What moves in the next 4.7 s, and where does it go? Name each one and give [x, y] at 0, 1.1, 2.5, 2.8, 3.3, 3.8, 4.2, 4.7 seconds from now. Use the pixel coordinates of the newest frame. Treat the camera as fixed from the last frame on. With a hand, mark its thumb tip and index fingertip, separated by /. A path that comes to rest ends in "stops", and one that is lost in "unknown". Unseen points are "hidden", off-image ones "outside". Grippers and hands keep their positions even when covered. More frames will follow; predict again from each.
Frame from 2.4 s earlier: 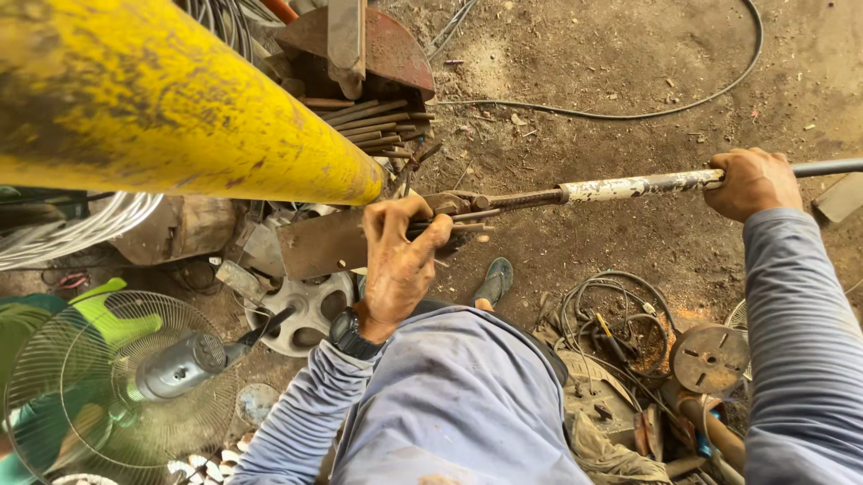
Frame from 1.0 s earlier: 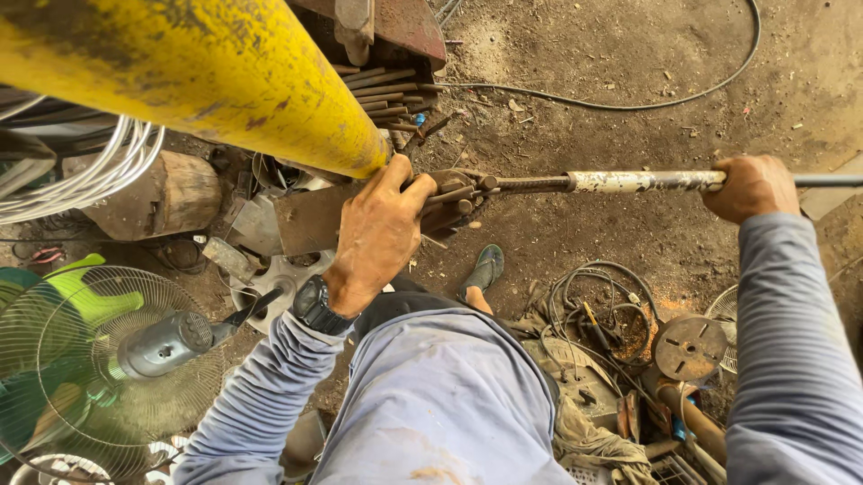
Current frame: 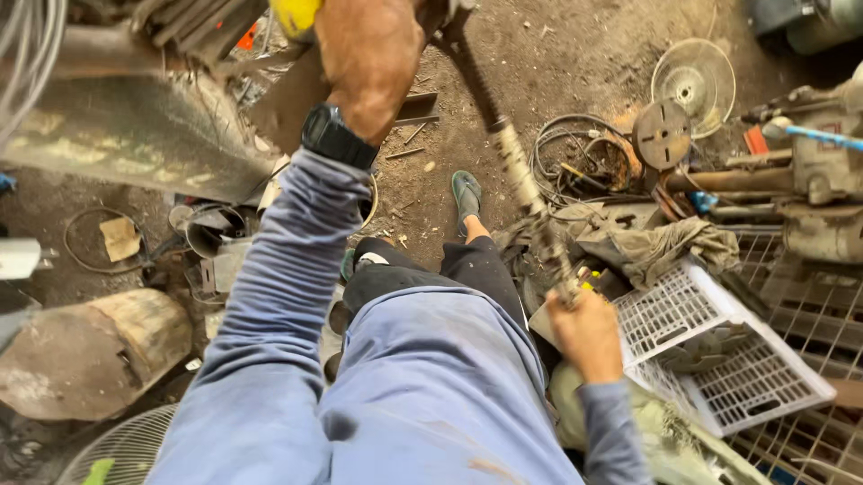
metal bender lever with chipped white sleeve: [531, 205] [567, 71] [524, 1] outside [529, 2] [533, 3] [530, 6] [533, 23]
bunch of short steel rods: hidden outside outside [417, 3] [424, 2] [431, 2] outside outside
left hand: [397, 11]/[400, 5] outside outside [417, 20]/outside [419, 22]/outside [416, 33]/outside [415, 24]/outside [410, 1]/outside
right hand: [558, 296]/[568, 304] [625, 50]/[638, 57] outside outside outside outside outside outside

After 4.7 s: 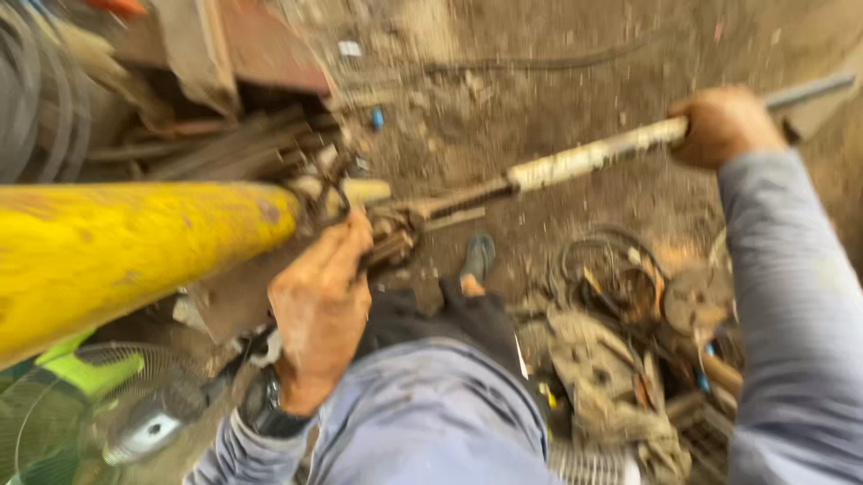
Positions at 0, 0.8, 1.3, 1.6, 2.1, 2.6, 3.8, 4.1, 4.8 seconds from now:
metal bender lever with chipped white sleeve: [597, 155] [633, 168] [567, 326] [496, 375] [518, 359] [541, 337] [569, 320] [609, 251] [607, 123]
bunch of short steel rods: [388, 242] [372, 238] [335, 272] [331, 266] [352, 333] [359, 310] [309, 309] [326, 296] [336, 241]
left hand: [357, 235]/[369, 197] [370, 238]/[362, 222] [335, 279]/[332, 268] [331, 270]/[324, 260] [352, 336]/[356, 315] [388, 337]/[408, 322] [313, 335]/[324, 315] [321, 311]/[329, 295] [331, 256]/[325, 223]
right hand: [678, 130]/[671, 120] [716, 183]/[714, 164] [594, 393]/[607, 392] [497, 460]/[502, 453] [530, 424]/[541, 424] [557, 398]/[568, 399] [604, 368]/[605, 386] [664, 284]/[676, 292] [687, 117]/[691, 114]

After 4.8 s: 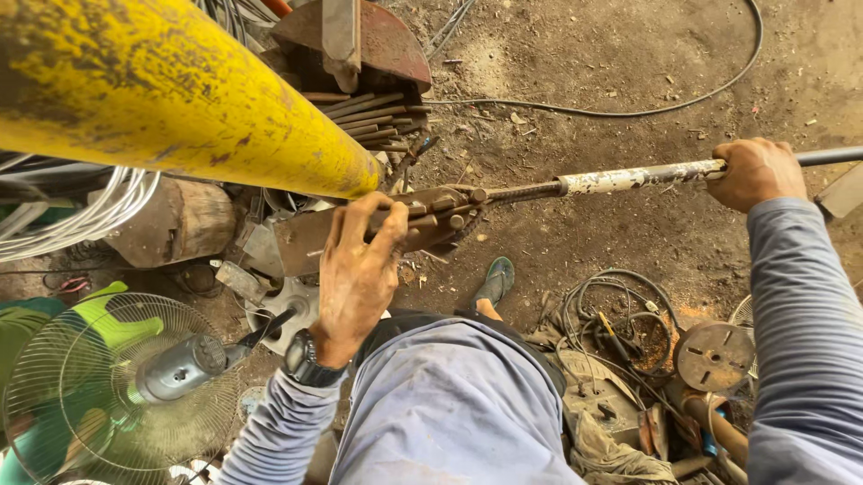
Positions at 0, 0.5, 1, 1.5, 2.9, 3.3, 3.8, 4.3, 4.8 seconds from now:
metal bender lever with chipped white sleeve: [641, 176] [640, 175] [647, 176] [666, 208] [593, 319] [627, 246] [626, 196] [636, 174] [633, 157]
bunch of short steel rods: [407, 218] [404, 229] [408, 226] [417, 219] [428, 199] [423, 174] [442, 182] [454, 172] [497, 184]
left hand: [398, 234]/[404, 198] [403, 227]/[415, 204] [400, 235]/[416, 203] [400, 227]/[415, 210] [419, 193]/[429, 165] [429, 173]/[422, 151] [442, 166]/[439, 144] [444, 176]/[464, 139] [462, 192]/[488, 143]
right hand: [716, 178]/[719, 177] [707, 177]/[712, 165] [705, 181]/[711, 173] [727, 226]/[730, 228] [642, 368]/[642, 368] [700, 271]/[703, 275] [701, 196]/[697, 192] [709, 171]/[708, 169] [713, 152]/[707, 145]

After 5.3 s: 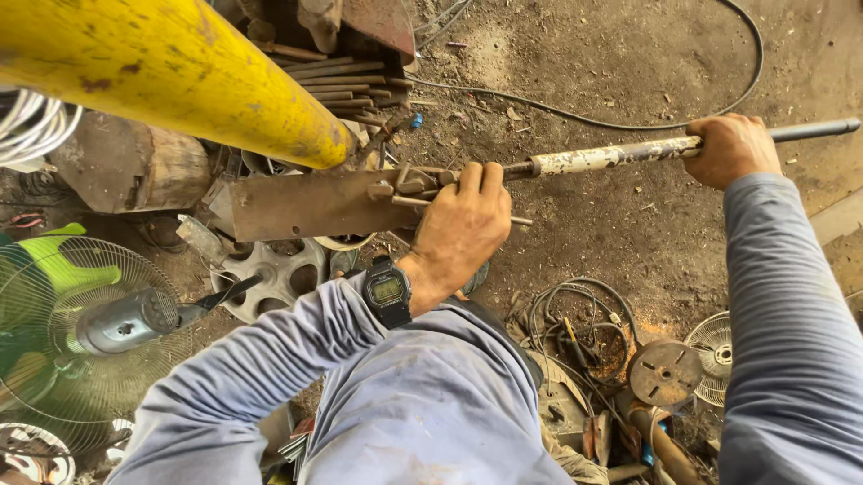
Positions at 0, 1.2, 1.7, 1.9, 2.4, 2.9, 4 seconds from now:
metal bender lever with chipped white sleeve: [616, 155] [620, 278] [479, 357] [463, 370] [455, 364] [515, 363] [558, 351]
bunch of short steel rods: [461, 210] [381, 182] [377, 170] [356, 193] [348, 168] [373, 244] [325, 260]
left hand: [491, 205]/[491, 190] [370, 177]/[382, 160] [352, 166]/[357, 141] [342, 180]/[346, 160] [335, 168]/[345, 144] [380, 255]/[381, 226] [310, 275]/[334, 265]
right hand: [696, 149]/[691, 146] [660, 331]/[660, 331] [461, 432]/[473, 441] [439, 435]/[448, 443] [428, 435]/[438, 442] [508, 418]/[520, 417] [562, 402]/[573, 410]

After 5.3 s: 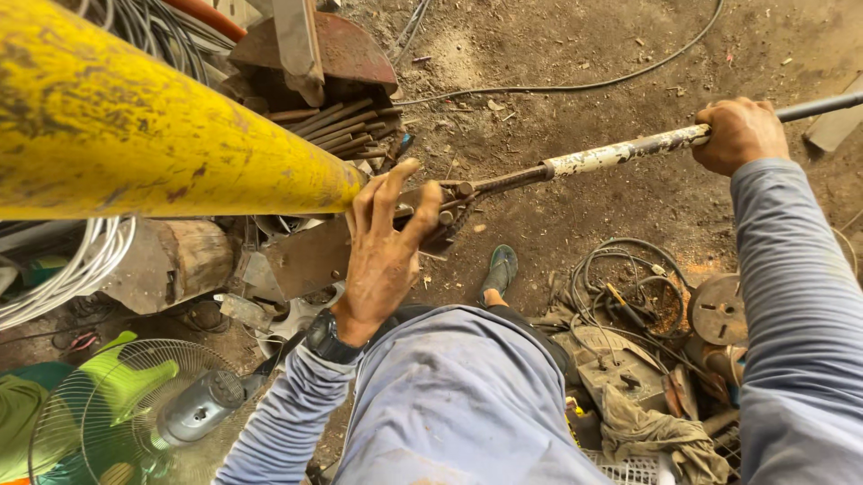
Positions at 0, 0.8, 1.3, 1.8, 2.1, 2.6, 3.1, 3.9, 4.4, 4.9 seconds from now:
metal bender lever with chipped white sleeve: [627, 151] [624, 149] [622, 146] [645, 169] [630, 270] [500, 358] [585, 295] [611, 168] [604, 154] [603, 137]
bunch of short steel rods: [411, 212] [442, 206] [435, 206] [424, 205] [435, 203] [399, 215] [390, 209] [398, 165] [427, 191] [452, 176]
left hand: [405, 235]/[441, 192] [438, 217]/[438, 196] [436, 213]/[435, 195] [425, 213]/[431, 200] [427, 208]/[430, 198] [367, 218]/[370, 199] [366, 227]/[376, 198] [392, 177]/[400, 145] [425, 216]/[448, 165] [456, 205]/[475, 151]
right hand: [705, 137]/[704, 141] [695, 131]/[699, 138] [696, 136]/[691, 130] [712, 189]/[716, 179] [666, 331]/[678, 324] [499, 438]/[504, 430] [624, 334]/[637, 337] [676, 170]/[685, 168] [669, 143]/[678, 142] [668, 122]/[674, 121]

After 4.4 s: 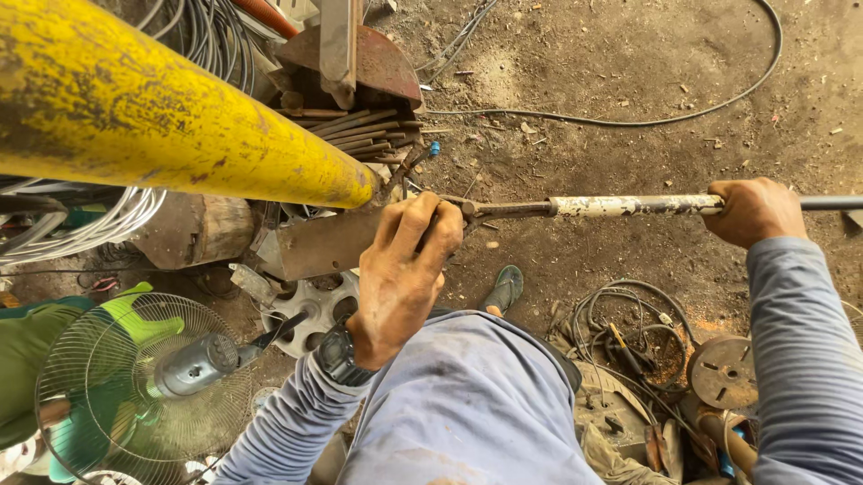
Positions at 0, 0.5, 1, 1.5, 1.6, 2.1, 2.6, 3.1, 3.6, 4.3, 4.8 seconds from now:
metal bender lever with chipped white sleeve: [635, 205] [638, 187] [636, 188] [635, 192] [638, 192] [661, 224] [585, 330] [491, 377] [508, 379] [597, 346] [617, 338]
bunch of short steel rods: [431, 229] [460, 218] [473, 218] [456, 223] [458, 225] [448, 230] [415, 208] [392, 248] [408, 260] hidden hidden
left hand: [427, 251]/[456, 209] [460, 246]/[486, 199] [527, 230]/[532, 206] [425, 226]/[425, 193] [425, 230]/[429, 196] [416, 228]/[417, 199] [401, 205]/[400, 193] [367, 237]/[360, 220] [409, 281]/[423, 283] [328, 261]/[338, 256] [434, 341]/[442, 318]
right hand: [707, 207]/[717, 208] [709, 185]/[716, 185] [712, 184]/[717, 194] [708, 187]/[713, 192] [711, 185]/[718, 191] [727, 246]/[728, 240] [597, 411]/[617, 422] [476, 451]/[487, 454] [499, 447]/[508, 450] [627, 404]/[630, 416] [649, 399]/[651, 412]

